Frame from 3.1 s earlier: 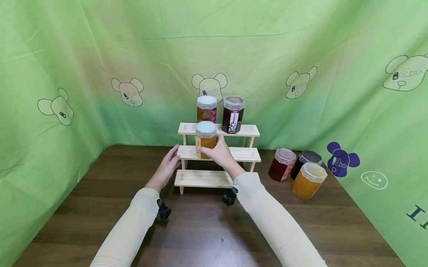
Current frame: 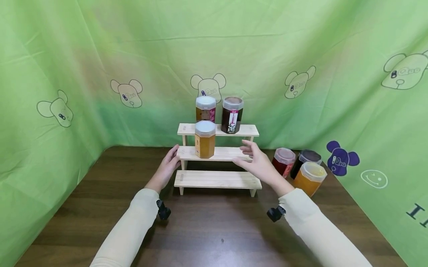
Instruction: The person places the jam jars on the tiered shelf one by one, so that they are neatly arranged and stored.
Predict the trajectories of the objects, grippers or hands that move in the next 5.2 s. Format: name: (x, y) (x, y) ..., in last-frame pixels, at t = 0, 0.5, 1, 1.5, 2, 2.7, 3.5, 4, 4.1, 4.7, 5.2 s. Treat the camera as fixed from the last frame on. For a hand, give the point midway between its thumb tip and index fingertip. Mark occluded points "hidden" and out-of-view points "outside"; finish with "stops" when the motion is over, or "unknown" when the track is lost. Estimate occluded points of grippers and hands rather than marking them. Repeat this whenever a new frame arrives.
orange jam jar with yellowish lid: (309, 180) (309, 180) (309, 180) (309, 180) (309, 180) (309, 180) (308, 180) (309, 181) (309, 181) (311, 176) (311, 167)
right hand: (249, 149) (282, 154) (315, 161) (330, 166) (329, 172) (321, 178) (319, 181) (318, 182) (318, 182) (320, 176) (320, 168)

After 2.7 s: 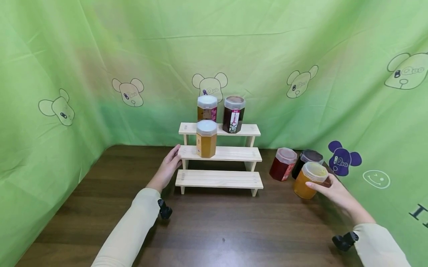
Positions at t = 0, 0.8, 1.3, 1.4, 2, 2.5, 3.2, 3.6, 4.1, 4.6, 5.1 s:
orange jam jar with yellowish lid: (310, 181) (310, 180) (311, 181) (311, 181) (313, 176) (313, 167) (297, 159) (281, 153) (262, 146) (247, 144) (239, 143)
right hand: (323, 178) (320, 181) (319, 182) (319, 182) (321, 176) (322, 168) (306, 159) (290, 154) (271, 147) (257, 145) (249, 144)

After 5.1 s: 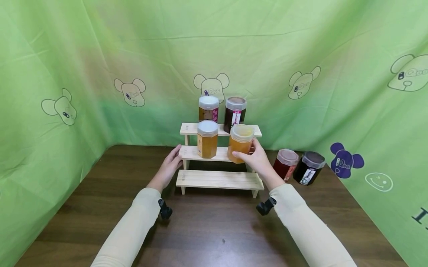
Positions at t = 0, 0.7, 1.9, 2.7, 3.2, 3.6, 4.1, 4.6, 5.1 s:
right hand: (251, 145) (247, 143) (247, 145) (246, 145) (249, 145) (260, 145) (282, 145) (296, 145) (298, 148)

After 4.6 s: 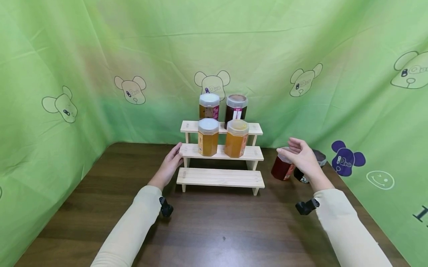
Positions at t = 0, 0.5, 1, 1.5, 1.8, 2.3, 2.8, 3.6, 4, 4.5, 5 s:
red jam jar: (285, 164) (285, 164) (285, 164) (285, 163) (284, 164) (285, 164) (286, 165) (292, 158) (289, 158) (276, 159) (256, 161)
right hand: (297, 143) (299, 146) (300, 152) (293, 160) (292, 162) (292, 163) (293, 164) (303, 156) (300, 154) (286, 155) (264, 158)

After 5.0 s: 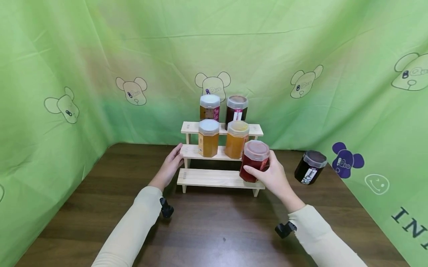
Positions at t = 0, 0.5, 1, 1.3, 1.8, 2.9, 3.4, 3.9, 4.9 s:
red jam jar: (254, 161) (229, 164) (213, 165) (208, 166) stops
right hand: (264, 159) (238, 161) (223, 163) (218, 163) (215, 162) (217, 165) (218, 163) (217, 163) (246, 165)

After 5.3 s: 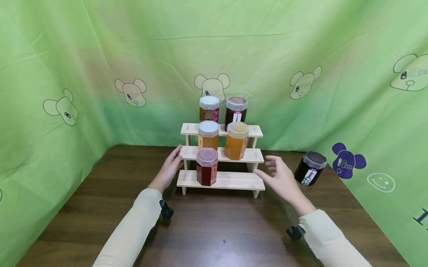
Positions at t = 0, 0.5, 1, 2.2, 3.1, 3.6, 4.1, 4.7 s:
right hand: (272, 163) (313, 158) (330, 159) (319, 169) (320, 170) (320, 167) (321, 166) (314, 167)

